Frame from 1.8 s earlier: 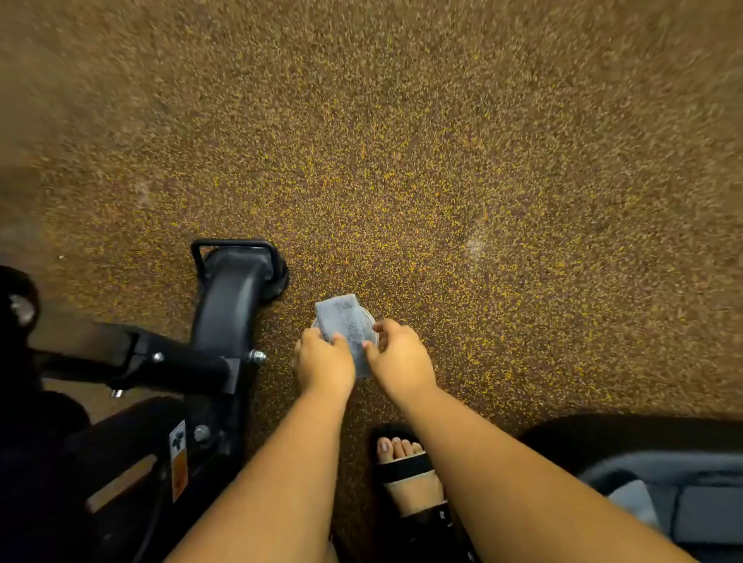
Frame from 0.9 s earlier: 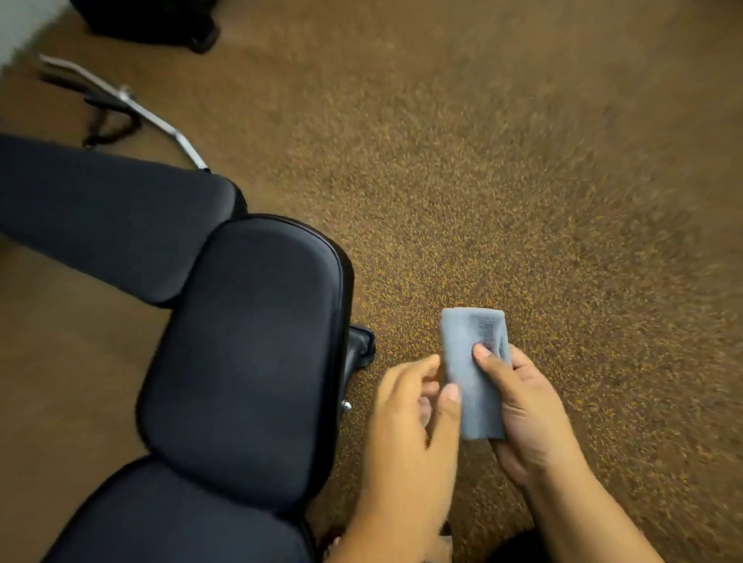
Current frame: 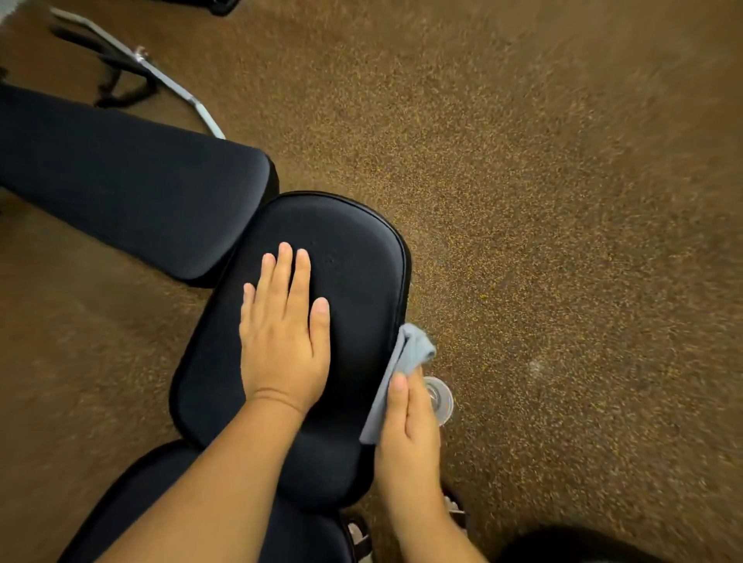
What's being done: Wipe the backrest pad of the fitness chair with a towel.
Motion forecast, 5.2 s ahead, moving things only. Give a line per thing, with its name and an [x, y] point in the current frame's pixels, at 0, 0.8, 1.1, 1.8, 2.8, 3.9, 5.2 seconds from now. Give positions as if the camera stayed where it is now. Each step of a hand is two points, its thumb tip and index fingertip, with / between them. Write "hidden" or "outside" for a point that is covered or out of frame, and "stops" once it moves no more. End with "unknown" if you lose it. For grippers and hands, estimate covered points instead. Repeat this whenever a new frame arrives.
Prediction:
small gray-blue towel: [397, 377] [403, 219] [412, 247] [338, 186] [348, 196] [411, 265] [408, 337]
right hand: [398, 370]/[379, 351] [406, 227]/[390, 212] [409, 260]/[395, 248] [346, 186]/[333, 186] [358, 202]/[350, 198] [390, 293]/[409, 278] [390, 347]/[410, 337]

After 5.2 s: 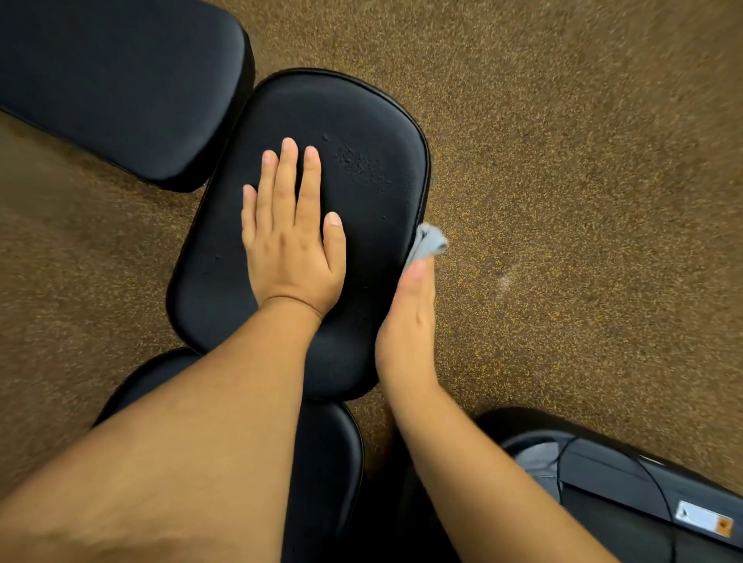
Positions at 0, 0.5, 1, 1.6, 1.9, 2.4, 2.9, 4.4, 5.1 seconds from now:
small gray-blue towel: [424, 247] [405, 256] [392, 254] [379, 243] [384, 195] [357, 244] [343, 233] [319, 125] [327, 134]
left hand: [327, 211]/[302, 149] [325, 211]/[301, 149] [326, 210]/[300, 149] [326, 209]/[300, 150] [324, 210]/[301, 152] [253, 217]/[242, 170] [346, 218]/[334, 203] [359, 130]/[324, 69] [367, 151]/[332, 81]
right hand: [412, 255]/[419, 248] [379, 295]/[419, 250] [387, 295]/[399, 248] [381, 287]/[376, 242] [385, 245]/[386, 198] [361, 275]/[324, 238] [425, 141]/[421, 132] [433, 133]/[406, 125] [436, 132]/[406, 124]

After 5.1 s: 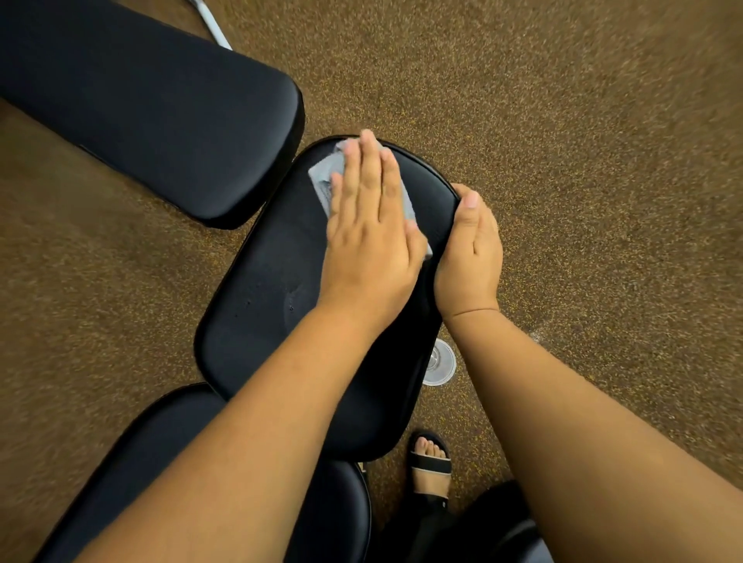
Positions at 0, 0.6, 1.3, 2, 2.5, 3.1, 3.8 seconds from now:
small gray-blue towel: [366, 197] [337, 204] [346, 251] [331, 295] [317, 286] [312, 237] [313, 253]
left hand: [402, 215]/[375, 149] [373, 203]/[334, 148] [383, 257]/[354, 201] [368, 301]/[339, 249] [353, 292]/[319, 244] [348, 244]/[313, 196] [347, 257]/[307, 215]
right hand: [473, 200]/[443, 188] [476, 201]/[446, 190] [475, 199]/[442, 203] [393, 150]/[406, 158] stops

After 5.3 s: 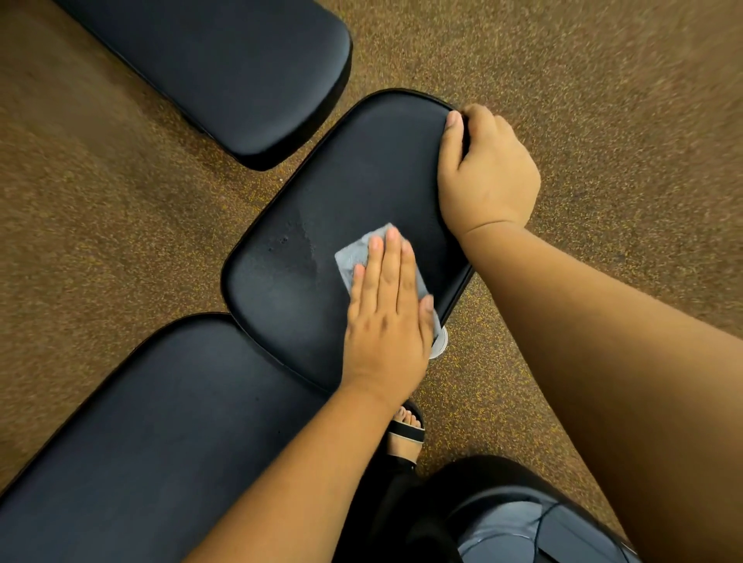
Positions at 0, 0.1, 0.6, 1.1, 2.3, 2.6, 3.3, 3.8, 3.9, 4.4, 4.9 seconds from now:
small gray-blue towel: [384, 281] [387, 304] [381, 251] [347, 234] [263, 303] [247, 258] [263, 243] [280, 226] [296, 206] [297, 206] [354, 135]
left hand: [418, 293]/[395, 242] [422, 314]/[399, 264] [411, 261]/[383, 214] [376, 240]/[345, 195] [288, 300]/[252, 268] [268, 247]/[231, 218] [287, 230]/[249, 200] [267, 205]/[261, 206] [274, 174]/[280, 192] [274, 167]/[287, 187] [330, 98]/[340, 129]
right hand: [460, 114]/[464, 125] [460, 114]/[464, 125] [465, 115]/[465, 121] [466, 114]/[468, 127] [380, 118]/[404, 75] [381, 117]/[406, 74] [348, 224]/[338, 164] [349, 224]/[340, 161] [349, 223]/[341, 160] [352, 223]/[357, 159] [349, 206]/[357, 144]

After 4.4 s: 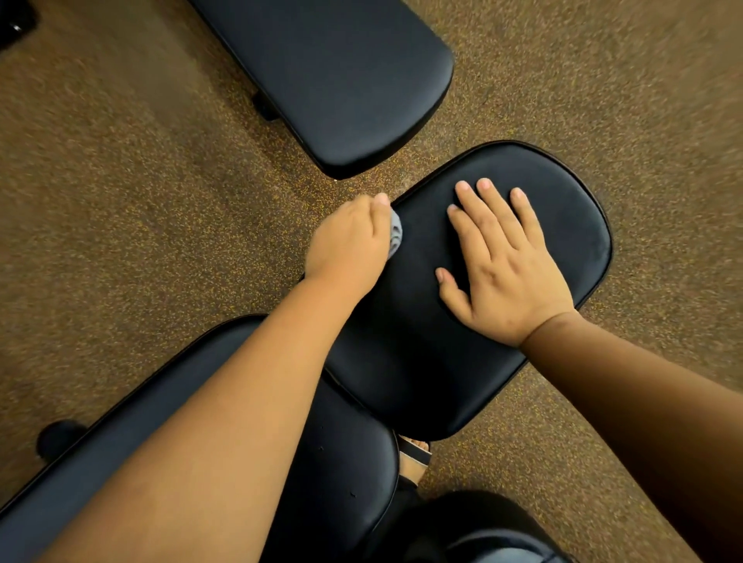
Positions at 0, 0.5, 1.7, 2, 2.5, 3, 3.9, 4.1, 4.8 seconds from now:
small gray-blue towel: [385, 232] [457, 173] [324, 285] [392, 359] [424, 282] [367, 296] [459, 190] [402, 261] [444, 329]
left hand: [376, 193]/[376, 210] [446, 136]/[441, 163] [357, 295]/[322, 260] [405, 378]/[403, 330] [274, 328]/[278, 310] [294, 324]/[292, 308] [288, 308]/[290, 293] [284, 310]/[291, 294] [357, 322]/[333, 285]
right hand: [445, 264]/[463, 202] [450, 249]/[471, 191] [454, 251]/[471, 197] [450, 284]/[461, 237] [383, 290]/[371, 248] [337, 306]/[325, 276] [438, 198]/[443, 153] [373, 274]/[365, 222] [424, 339]/[424, 288]

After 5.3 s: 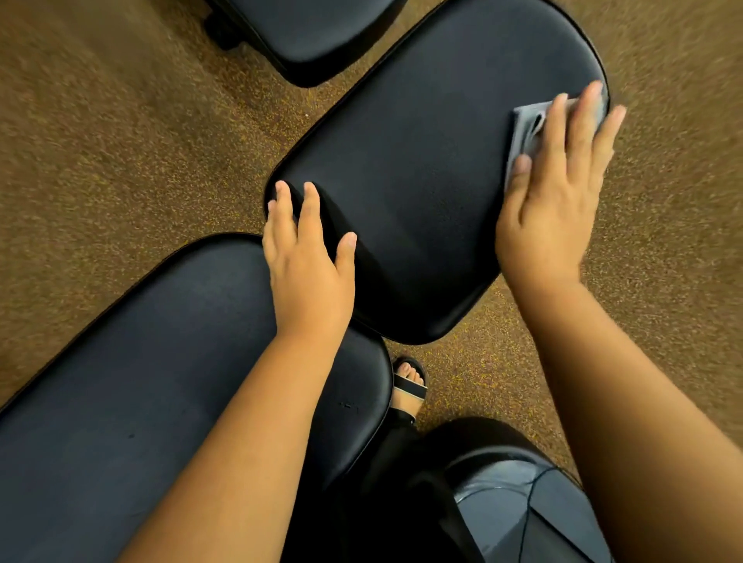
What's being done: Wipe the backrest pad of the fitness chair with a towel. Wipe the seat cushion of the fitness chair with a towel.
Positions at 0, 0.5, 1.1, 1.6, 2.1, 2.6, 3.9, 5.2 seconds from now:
small gray-blue towel: [548, 144] [493, 271] [475, 299] [571, 181] [545, 212] [533, 158] [448, 124] [417, 185]
left hand: [347, 231]/[307, 182] [348, 231]/[308, 182] [348, 233]/[308, 184] [349, 234]/[308, 185] [349, 235]/[308, 186] [350, 234]/[309, 186] [266, 254]/[265, 233] [218, 391]/[194, 359]
right hand: [528, 153]/[564, 103] [466, 263]/[527, 258] [465, 285]/[506, 269] [559, 170]/[597, 164] [537, 198]/[577, 181] [476, 171]/[520, 106] [413, 133]/[420, 72] [389, 216]/[364, 169]

